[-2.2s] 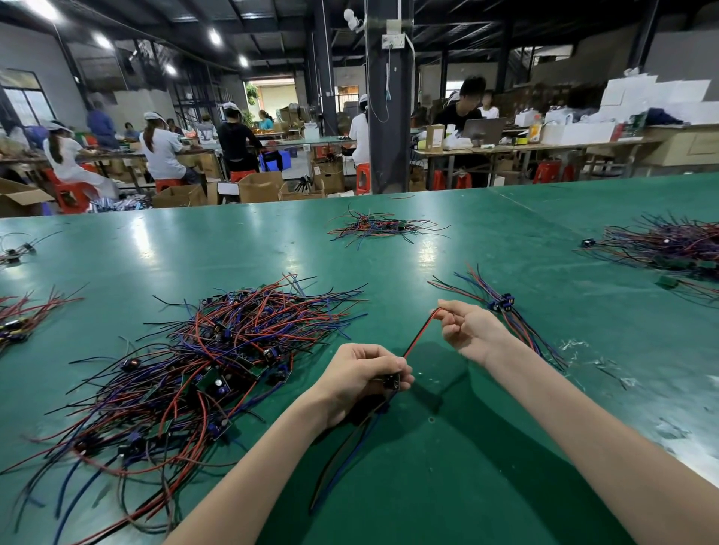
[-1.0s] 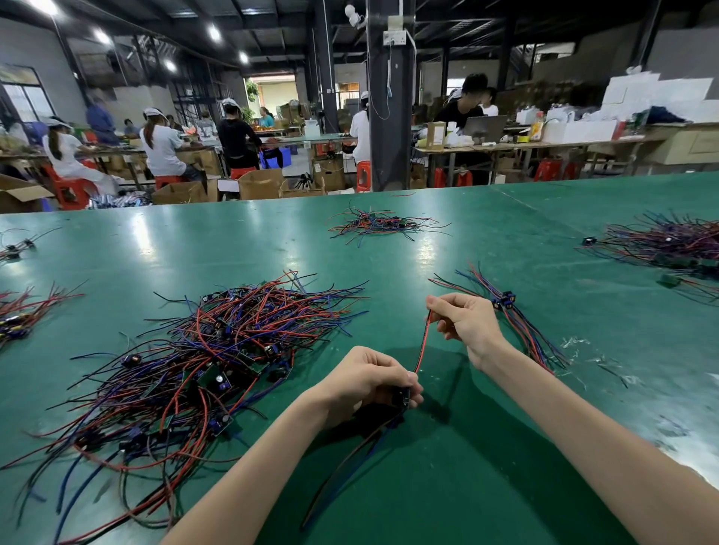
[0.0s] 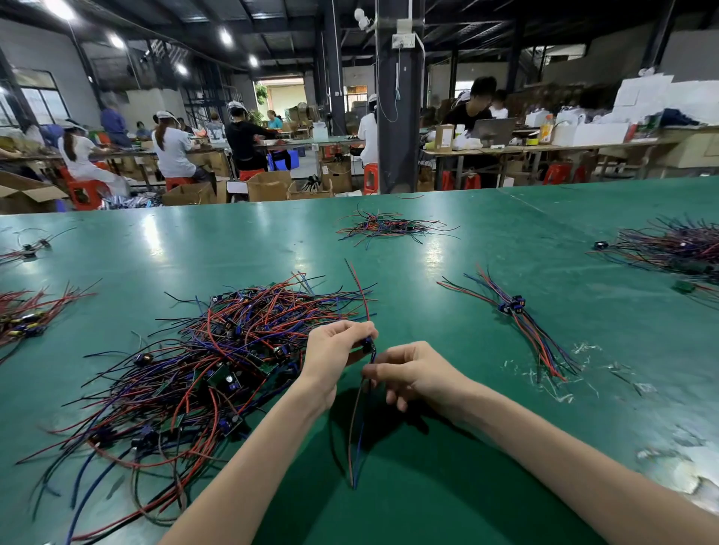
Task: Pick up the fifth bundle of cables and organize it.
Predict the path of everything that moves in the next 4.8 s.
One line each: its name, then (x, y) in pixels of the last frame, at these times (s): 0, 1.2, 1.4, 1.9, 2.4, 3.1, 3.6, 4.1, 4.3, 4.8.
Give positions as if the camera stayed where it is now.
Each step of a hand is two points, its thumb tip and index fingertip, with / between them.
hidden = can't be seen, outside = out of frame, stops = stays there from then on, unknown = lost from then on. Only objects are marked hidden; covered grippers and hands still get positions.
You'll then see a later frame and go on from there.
small black module with red, blue and dark wires: (368, 346) (378, 327) (377, 326) (376, 325) (364, 314) (346, 307) (339, 306) (327, 305) stops
left hand: (374, 325)/(377, 335) (389, 340)/(395, 346) (389, 338)/(393, 342) (395, 338)/(392, 348) (378, 322)/(380, 333) (358, 313)/(361, 317) (353, 312)/(354, 316) (343, 312)/(343, 315) (342, 310)/(342, 314) (337, 309)/(338, 314)
right hand: (362, 374)/(369, 380) (380, 354)/(375, 367) (378, 354)/(370, 366) (377, 357)/(368, 364) (371, 355)/(366, 363) (361, 363)/(361, 374) (354, 373)/(360, 387) (349, 388)/(348, 398) (348, 386)/(347, 399) (350, 387)/(344, 393)

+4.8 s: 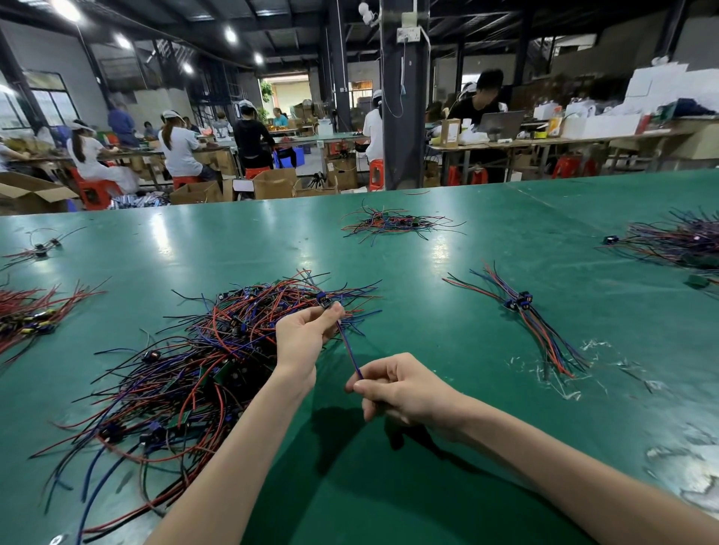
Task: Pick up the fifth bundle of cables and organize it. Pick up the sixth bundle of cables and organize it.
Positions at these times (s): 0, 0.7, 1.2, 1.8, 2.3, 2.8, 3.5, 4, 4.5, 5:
small black module with red, blue and dark wires: (327, 301) (374, 320) (364, 318) (468, 253) (522, 301) hidden hidden hidden hidden hidden
small black module with red and black wires: hidden hidden hidden hidden hidden hidden (258, 286) (349, 293) (401, 317) (416, 317)
left hand: (341, 306)/(341, 311) (388, 327)/(391, 336) (378, 328)/(379, 331) (385, 332)/(393, 338) (374, 338)/(381, 329) (278, 325)/(272, 316) (271, 292)/(273, 283) (334, 292)/(338, 276) (393, 334)/(392, 291) (405, 354)/(410, 345)
right hand: (354, 385)/(348, 390) (379, 344)/(383, 365) (376, 363)/(377, 376) (465, 284)/(464, 289) (532, 325)/(532, 323) (469, 317)/(475, 319) (448, 324)/(453, 329) (395, 335)/(394, 337) (405, 314)/(405, 321) (420, 312)/(418, 314)

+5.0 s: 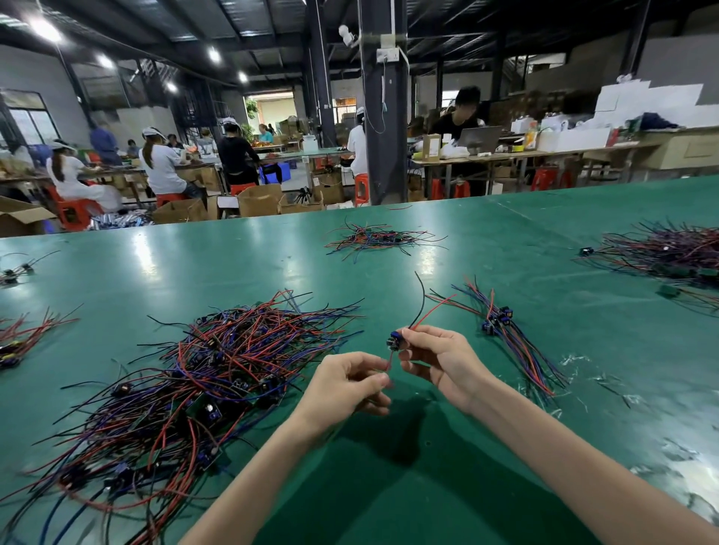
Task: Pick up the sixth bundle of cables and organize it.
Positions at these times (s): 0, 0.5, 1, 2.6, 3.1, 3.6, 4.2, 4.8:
small black module with red and black wires: (395, 340) (415, 334) (392, 255) hidden hidden hidden hidden hidden
small black module with red, blue and black wires: hidden hidden hidden (230, 248) (374, 339) (377, 367) (372, 382) (378, 399)
left hand: (385, 379)/(390, 370) (384, 359)/(398, 387) (348, 347)/(362, 349) unknown
right hand: (399, 334)/(397, 337) (417, 332)/(418, 335) (408, 225)/(411, 259) (244, 244)/(237, 230) (383, 350)/(374, 339) (368, 380)/(377, 373) (363, 374)/(370, 376) (365, 386)/(360, 394)

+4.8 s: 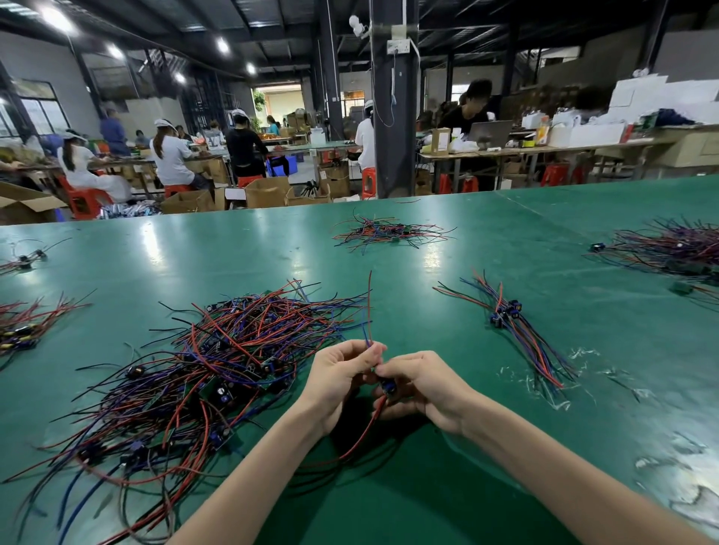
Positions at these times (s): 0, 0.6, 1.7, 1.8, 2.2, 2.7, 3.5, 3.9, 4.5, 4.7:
small black module with red, blue and black wires: (388, 385) (392, 381) (408, 374) (411, 376) (405, 382) (407, 384) (397, 397) stops
left hand: (382, 349)/(385, 352) (383, 343)/(374, 353) (379, 323)/(371, 333) (374, 314)/(365, 323) (348, 307)/(350, 322) (342, 305)/(341, 316) (334, 305)/(325, 315) (318, 302)/(316, 317) stops
right hand: (375, 373)/(370, 380) (376, 367)/(372, 378) (394, 364)/(392, 375) (396, 366)/(394, 375) (391, 374)/(390, 385) (393, 377)/(393, 386) (378, 387)/(381, 397) (378, 388)/(381, 399) (375, 392)/(380, 405) (375, 392)/(380, 405)

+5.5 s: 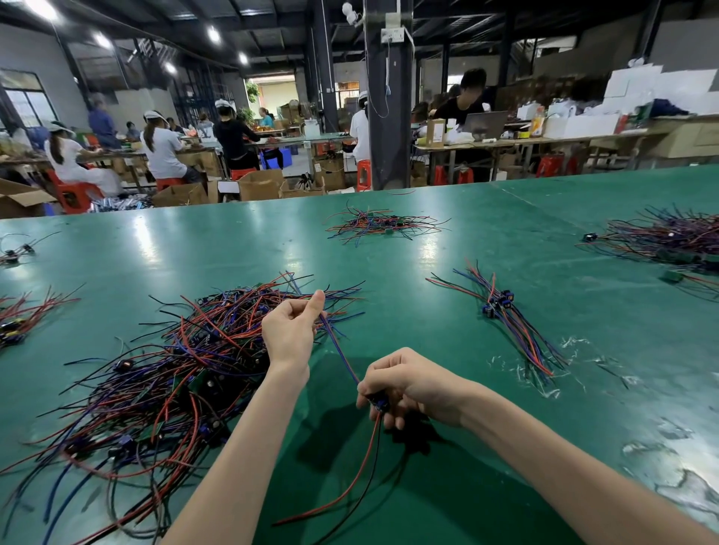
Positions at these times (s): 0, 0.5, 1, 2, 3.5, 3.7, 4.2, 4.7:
small black module with red, blue and black wires: (380, 401) (391, 369) (412, 333) (405, 332) (375, 306) stops
left hand: (320, 289)/(320, 308) (327, 287)/(346, 305) (402, 352)/(405, 351) (402, 344)/(401, 349) (381, 319)/(382, 323) stops
right hand: (361, 393)/(365, 406) (377, 358)/(376, 370) (401, 312)/(394, 324) (399, 328)/(401, 323) (375, 343)/(379, 347) (375, 345)/(376, 348) (376, 350)/(366, 358) (370, 345)/(370, 363)

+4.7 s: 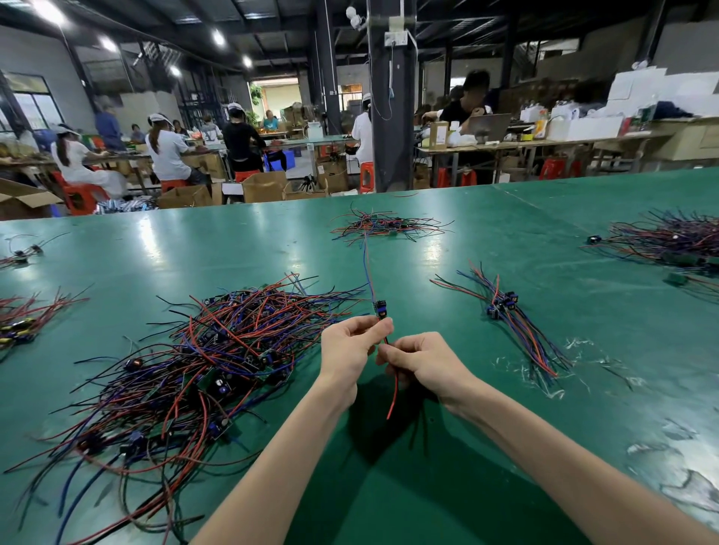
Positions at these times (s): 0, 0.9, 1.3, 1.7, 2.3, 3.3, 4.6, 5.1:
small black module with red, blue and black wires: (381, 309) (349, 299) (341, 298) (332, 297) (328, 295) stops
left hand: (392, 321)/(386, 324) (361, 310)/(355, 309) (352, 307)/(346, 309) (343, 305)/(337, 307) (339, 302)/(333, 305) (336, 302)/(332, 306) stops
right hand: (376, 345)/(376, 363) (360, 363)/(359, 375) (359, 365)/(352, 376) (358, 380)/(345, 380) (355, 380)/(343, 383) (353, 378)/(353, 393) (355, 376)/(360, 374) (360, 370)/(365, 367)

